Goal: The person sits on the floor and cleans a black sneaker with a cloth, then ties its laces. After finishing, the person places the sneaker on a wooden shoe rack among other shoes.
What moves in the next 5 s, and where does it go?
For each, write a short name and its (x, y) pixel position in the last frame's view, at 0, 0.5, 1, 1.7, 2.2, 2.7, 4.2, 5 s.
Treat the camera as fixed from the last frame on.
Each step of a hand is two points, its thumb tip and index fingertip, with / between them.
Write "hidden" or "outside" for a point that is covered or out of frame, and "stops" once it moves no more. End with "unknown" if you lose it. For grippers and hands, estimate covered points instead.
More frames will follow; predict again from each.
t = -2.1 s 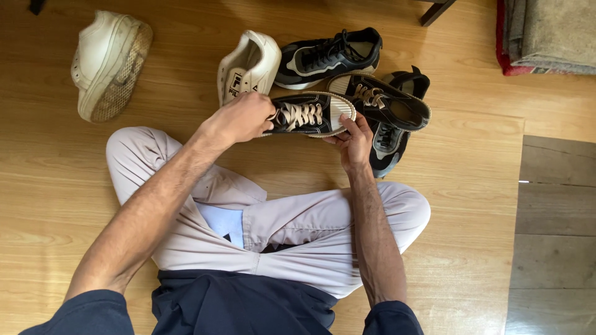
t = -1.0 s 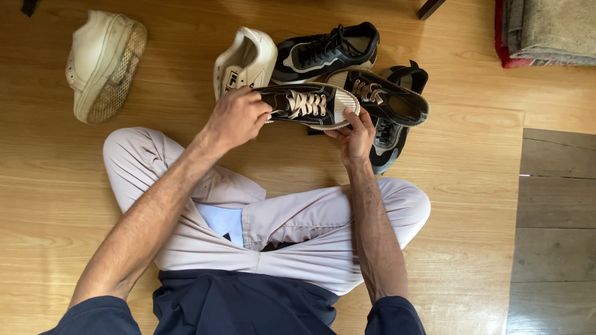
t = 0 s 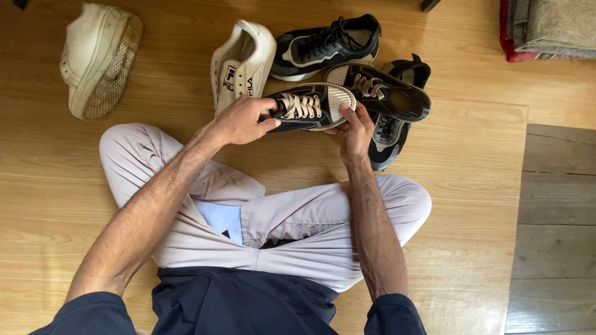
black canvas sneaker with white toe cap: (296, 108) (272, 113) (167, 90) (76, 134) (62, 135) (65, 134) (235, 77) (198, 61)
dark grey cloth: (316, 123) (316, 123) (300, 107) outside outside outside (159, 57) (153, 116)
left hand: (279, 120)/(280, 115) (266, 109)/(258, 123) (138, 87)/(151, 80) (32, 88)/(53, 86) (19, 119)/(32, 117) (19, 126)/(28, 127) (217, 79)/(233, 96) (177, 63)/(213, 61)
right hand: (344, 105)/(345, 100) (343, 108)/(349, 98) (337, 108)/(356, 91) (98, 115)/(55, 104) (97, 98)/(45, 84) (93, 93)/(32, 81) (285, 93)/(250, 57) (272, 140)/(231, 105)

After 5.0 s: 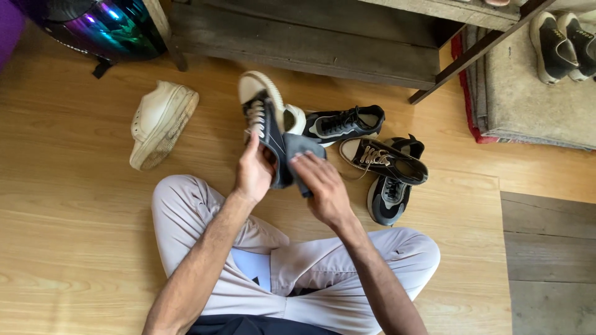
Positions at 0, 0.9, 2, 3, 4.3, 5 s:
black canvas sneaker with white toe cap: (266, 126) (250, 120) (262, 164) (270, 171) (265, 158) (271, 165)
dark grey cloth: (303, 158) (313, 139) (293, 138) (299, 136) (328, 136) (310, 160)
left hand: (254, 126)/(274, 126) (239, 119)/(255, 124) (296, 194)/(289, 194) (284, 202)/(270, 200) (274, 183)/(269, 187) (281, 179)/(265, 190)
right hand: (317, 187)/(292, 158) (326, 157)/(309, 139) (281, 187)/(276, 153) (301, 153)/(288, 145) (316, 158)/(308, 148) (303, 179)/(304, 167)

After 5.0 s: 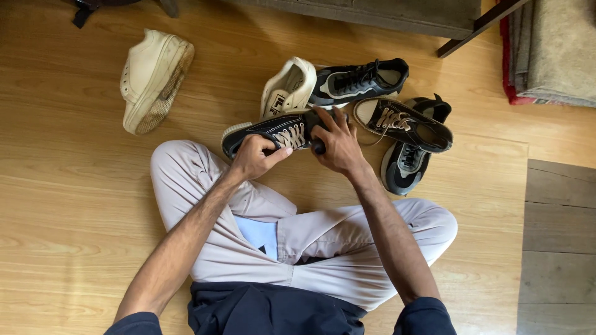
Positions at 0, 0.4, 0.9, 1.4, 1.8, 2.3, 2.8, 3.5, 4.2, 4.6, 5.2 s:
black canvas sneaker with white toe cap: (277, 135) (280, 139) (276, 137) (271, 136) (293, 161) (307, 180) (280, 148) (267, 97) (242, 76) (240, 76) (250, 76)
dark grey cloth: (321, 128) (327, 144) (325, 139) (336, 135) (304, 131) (290, 119) (317, 120) (285, 134) (310, 127) (299, 133) (309, 133)
left hand: (289, 151)/(272, 163) (286, 142)/(280, 153) (287, 147)/(282, 160) (287, 150)/(273, 167) (301, 184)/(293, 180) (296, 192)/(293, 186) (284, 168)/(268, 171) (243, 103)/(262, 99) (225, 86)/(233, 81) (223, 88)/(232, 83) (234, 91)/(240, 84)
right hand: (313, 149)/(314, 137) (325, 139)/(323, 129) (320, 157)/(309, 145) (332, 148)/(323, 139) (298, 131)/(284, 120) (269, 129)/(265, 127) (317, 110)/(305, 102) (279, 140)/(274, 133) (308, 130)/(308, 119) (298, 146)/(292, 140) (296, 151)/(289, 152)

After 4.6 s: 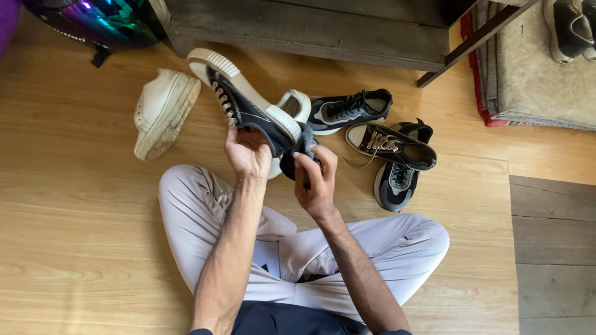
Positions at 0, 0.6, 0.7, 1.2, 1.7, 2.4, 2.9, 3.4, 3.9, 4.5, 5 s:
black canvas sneaker with white toe cap: (245, 104) (255, 104) (252, 103) (295, 116) (298, 156) (306, 148) (312, 143) (312, 143) (315, 144) (305, 117) outside
dark grey cloth: (298, 154) (307, 154) (310, 160) (350, 161) stops
left hand: (230, 115)/(238, 111) (240, 117)/(245, 111) (237, 117)/(243, 110) (284, 129)/(293, 138) (284, 167)/(284, 162) (260, 134)/(262, 126) (271, 127)/(279, 117) (280, 126)/(279, 121) (282, 114)/(276, 124) (252, 112)/(252, 109) (240, 117)/(238, 109)
right hand: (298, 163)/(293, 157) (296, 169)/(290, 170) (305, 170)/(300, 167) (354, 131)/(348, 117) (330, 160)/(332, 145) (342, 166)/(347, 151) (343, 164)/(350, 150) (344, 165)/(352, 151) (332, 166)/(336, 158) (324, 156)/(321, 161) (280, 17)/(274, 36)

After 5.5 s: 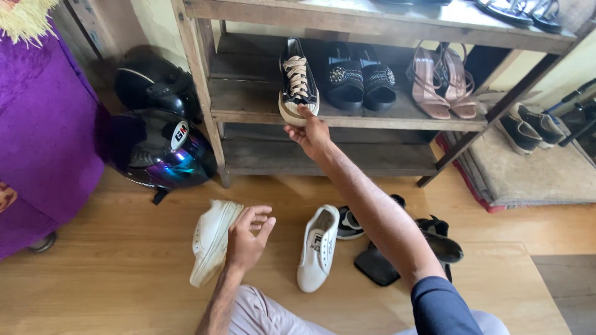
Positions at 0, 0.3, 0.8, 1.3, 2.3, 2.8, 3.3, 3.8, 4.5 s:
left hand: (273, 218)/(270, 211) (270, 191)/(266, 180) (280, 165)/(274, 154) (295, 128)/(277, 105) (288, 136)/(275, 107) (293, 129)/(275, 99) (360, 104)/(344, 74) (364, 105)/(351, 74) (365, 107)/(354, 74)
right hand: (298, 104)/(295, 118) (295, 96)/(291, 110) (294, 93)/(290, 109) (284, 112)/(293, 125) (284, 117)/(298, 101) (310, 110)/(317, 88) (361, 103)/(383, 77) (369, 103)/(386, 100) (370, 103)/(387, 101)

